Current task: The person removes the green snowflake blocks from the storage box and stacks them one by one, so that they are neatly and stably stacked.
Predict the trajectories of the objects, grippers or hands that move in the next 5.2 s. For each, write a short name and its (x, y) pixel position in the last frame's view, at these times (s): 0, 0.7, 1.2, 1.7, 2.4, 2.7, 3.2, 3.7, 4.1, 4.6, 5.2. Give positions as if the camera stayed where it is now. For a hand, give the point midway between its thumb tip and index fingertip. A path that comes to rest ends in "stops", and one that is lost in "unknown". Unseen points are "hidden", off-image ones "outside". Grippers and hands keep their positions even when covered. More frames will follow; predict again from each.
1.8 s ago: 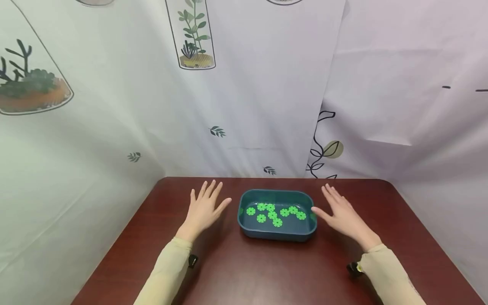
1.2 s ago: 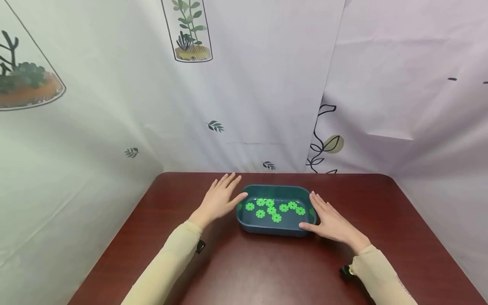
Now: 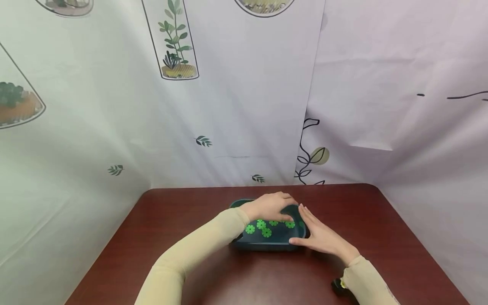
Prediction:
green snowflake block: (291, 225) (291, 224) (290, 227) (291, 227) (283, 207) (266, 197) (223, 184) (205, 198) (202, 211) (200, 216) (200, 218)
left hand: (293, 215) (294, 231) (292, 231) (292, 232) (283, 207) (266, 196) (219, 184) (200, 196) (194, 210) (192, 217) (192, 218)

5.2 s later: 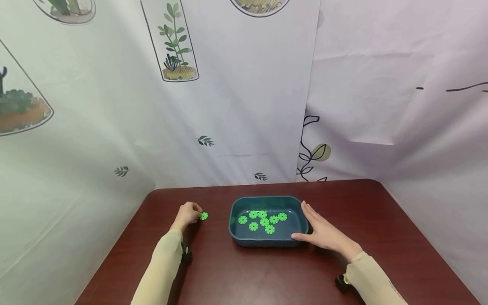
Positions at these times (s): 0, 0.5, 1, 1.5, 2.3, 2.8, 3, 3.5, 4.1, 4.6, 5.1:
left hand: (196, 217) (197, 216) (203, 205) (230, 197) (269, 198) (279, 206) (280, 208) (282, 221) (285, 223) (286, 226) (287, 215)

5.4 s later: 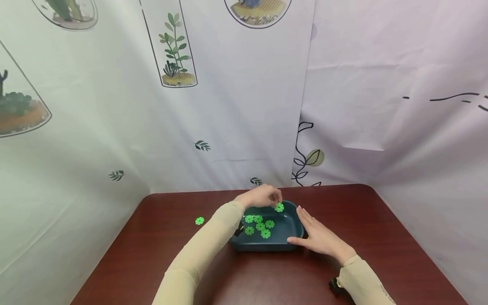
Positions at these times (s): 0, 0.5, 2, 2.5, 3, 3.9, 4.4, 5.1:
green snowflake block: (279, 208) (250, 193) (198, 217) stops
left hand: (276, 207) (246, 191) (190, 217) (192, 219) (191, 220) (192, 219) (191, 219) (195, 205)

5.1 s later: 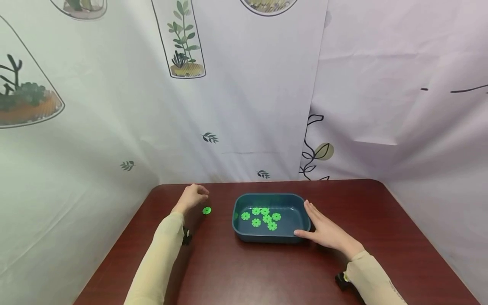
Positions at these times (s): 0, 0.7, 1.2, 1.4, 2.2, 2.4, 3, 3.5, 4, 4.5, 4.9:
left hand: (203, 196) (250, 176) (269, 190) (272, 196) (277, 211) (278, 214) (278, 220) (276, 225) (277, 225) (280, 220) (278, 213)

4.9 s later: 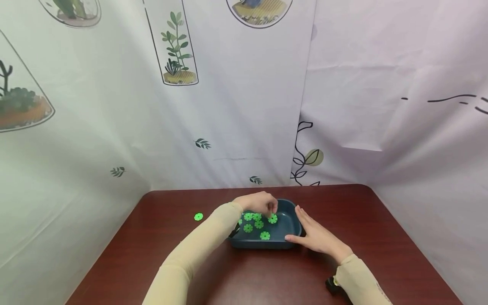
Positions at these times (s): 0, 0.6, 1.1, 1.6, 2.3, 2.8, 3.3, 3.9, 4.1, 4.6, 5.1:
green snowflake block: (273, 219) (253, 201) (228, 194) (204, 196) (196, 211) (198, 215) stops
left hand: (270, 218) (249, 200) (224, 193) (198, 194) (188, 210) (190, 215) (191, 216) (191, 216) (191, 216) (190, 214) (201, 205)

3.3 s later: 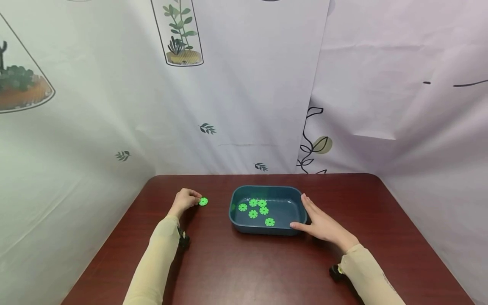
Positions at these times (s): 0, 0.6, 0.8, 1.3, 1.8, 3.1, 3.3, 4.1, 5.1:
left hand: (195, 201) (196, 201) (196, 201) (195, 199) (206, 191) (242, 197) (245, 199) (242, 210) (242, 211)

